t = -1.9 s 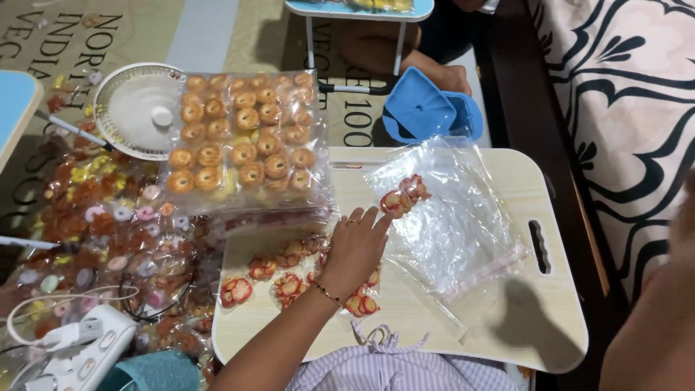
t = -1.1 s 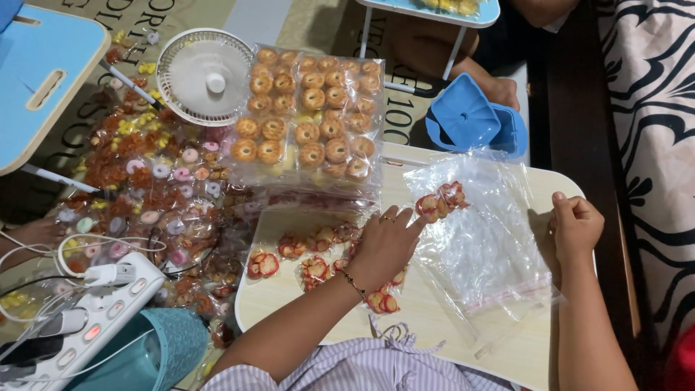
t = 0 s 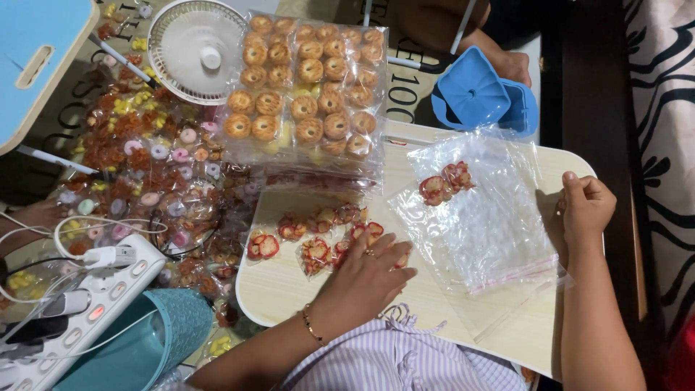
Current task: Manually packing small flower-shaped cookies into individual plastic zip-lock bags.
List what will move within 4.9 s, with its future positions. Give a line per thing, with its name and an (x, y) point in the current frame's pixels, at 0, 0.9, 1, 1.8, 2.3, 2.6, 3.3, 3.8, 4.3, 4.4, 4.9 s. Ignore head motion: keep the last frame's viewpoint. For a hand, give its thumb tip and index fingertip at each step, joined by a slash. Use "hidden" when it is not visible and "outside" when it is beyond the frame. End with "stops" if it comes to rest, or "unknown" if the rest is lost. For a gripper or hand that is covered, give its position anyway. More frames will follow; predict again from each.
small packet of red flower cookies: (263, 247) (262, 249) (259, 249) (313, 244) (326, 248) (327, 248) (452, 224) (445, 225) (444, 228) (452, 226) (451, 230)
left hand: (401, 288)/(410, 272) (266, 249)/(254, 219) (262, 254)/(242, 223) (329, 257)/(320, 214) (340, 264)/(336, 223) (344, 263)/(338, 223) (454, 232)/(443, 196) (445, 228)/(443, 217) (441, 231)/(441, 218) (448, 234)/(445, 213) (446, 234)/(445, 223)
right hand: (569, 176)/(569, 196) (569, 176)/(568, 196) (568, 176)/(567, 195) (568, 177)/(567, 197) (567, 177)/(567, 198) (568, 177)/(567, 198) (466, 237)/(463, 213) (448, 235)/(449, 229) (445, 241)/(447, 233) (450, 237)/(451, 229) (453, 240)/(452, 230)

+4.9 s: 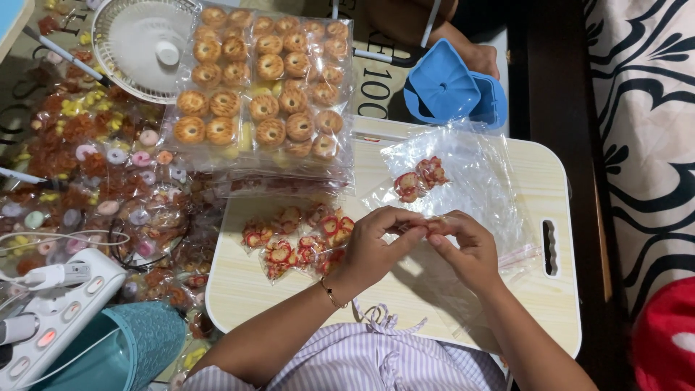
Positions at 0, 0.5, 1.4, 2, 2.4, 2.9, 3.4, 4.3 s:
small packet of red flower cookies: (428, 226) (433, 230) (425, 235) (419, 240) (420, 238) (419, 236) (423, 241) (517, 235)
left hand: (423, 231)/(422, 220) (426, 237)/(425, 223) (425, 242)/(421, 231) (424, 247)/(420, 236) (422, 243)/(421, 232) (426, 239)/(423, 231) (426, 241)/(423, 237) (458, 313)/(460, 266)
right hand: (430, 236)/(430, 226) (433, 238)/(432, 228) (431, 242)/(431, 224) (430, 244)/(427, 229) (430, 239)/(426, 227) (427, 243)/(426, 230) (431, 240)/(426, 236) (539, 234)/(538, 226)

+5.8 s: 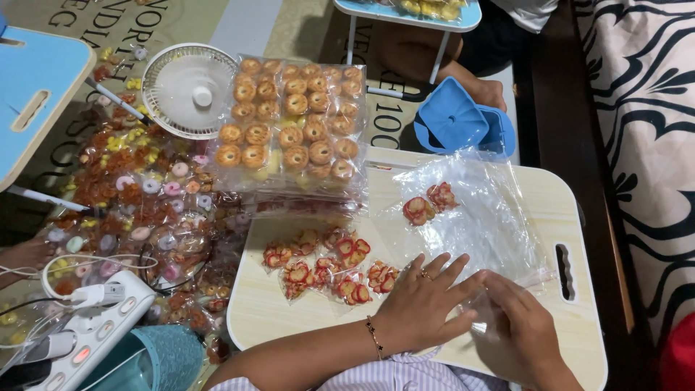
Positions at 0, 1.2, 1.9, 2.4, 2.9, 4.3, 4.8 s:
small packet of red flower cookies: hidden (409, 251) (414, 267) (406, 262) (422, 262) (411, 259) (401, 248)
large clear plastic bag: (462, 242) (457, 255) stops
left hand: (472, 323)/(480, 275) (474, 302)/(480, 256) (409, 251)/(404, 225) (408, 298)/(405, 267) (415, 281)/(415, 252) (424, 280)/(422, 247) (390, 253)/(396, 229)
right hand: (485, 314)/(480, 288) (426, 277)/(426, 248) (416, 276)/(405, 264) (418, 291)/(406, 266) (489, 350)/(477, 309) (414, 276)/(413, 256) (410, 269)/(402, 257)

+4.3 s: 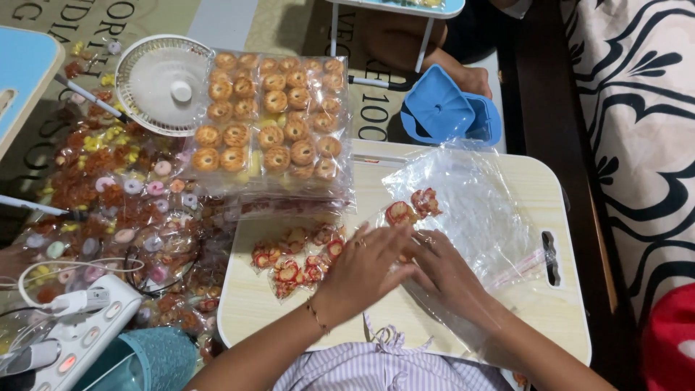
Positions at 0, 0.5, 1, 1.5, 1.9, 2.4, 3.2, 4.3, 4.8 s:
small packet of red flower cookies: (404, 254) (394, 243) (394, 242) (394, 241) (395, 242) (393, 238) (392, 235) (391, 232) hidden
left hand: (417, 275)/(414, 242) (383, 249)/(388, 225) (405, 269)/(416, 244) (385, 244)/(387, 222) (386, 245)/(388, 220) (383, 242)/(381, 214) (382, 243)/(384, 215) (386, 245)/(391, 216) (387, 246)/(392, 217)
right hand: (407, 271)/(406, 251) (403, 265)/(395, 252) (398, 273)/(395, 257) (403, 266)/(397, 257) (403, 259)/(400, 257) (404, 259)/(399, 254) (401, 261)/(393, 248) (397, 264)/(389, 245) (406, 248)/(420, 218)

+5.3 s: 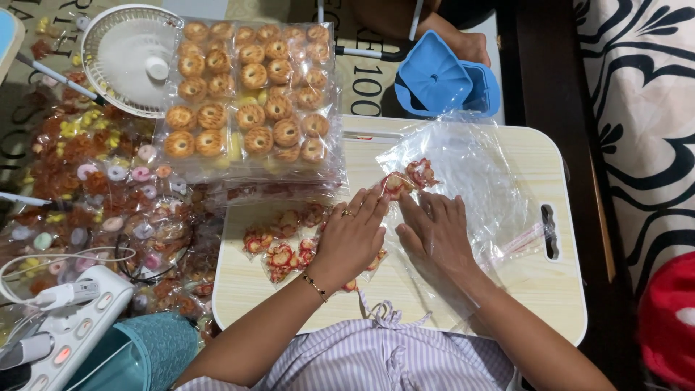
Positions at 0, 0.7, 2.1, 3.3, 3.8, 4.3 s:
right hand: (400, 226)/(408, 196) (482, 324)/(469, 291) (500, 182)/(512, 160) stops

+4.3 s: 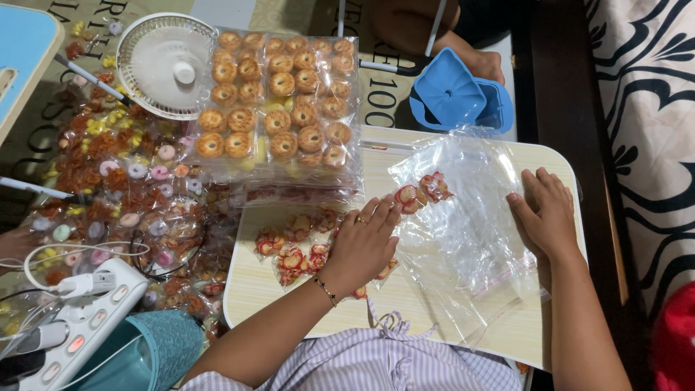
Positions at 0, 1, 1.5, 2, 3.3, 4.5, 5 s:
small packet of red flower cookies: (358, 291) (358, 291) (358, 291) (358, 291) (351, 281) (498, 198) (514, 310)
left hand: (396, 239)/(394, 206) (395, 239)/(394, 206) (396, 239)/(394, 205) (396, 239)/(394, 206) (345, 293)/(341, 264) (455, 297)/(455, 256) (453, 280)/(456, 250)
right hand: (513, 197)/(526, 175) (514, 197)/(526, 175) (514, 197)/(527, 175) (514, 197)/(526, 176) (602, 184)/(588, 188) (510, 202)/(511, 190) (531, 330)/(509, 309)

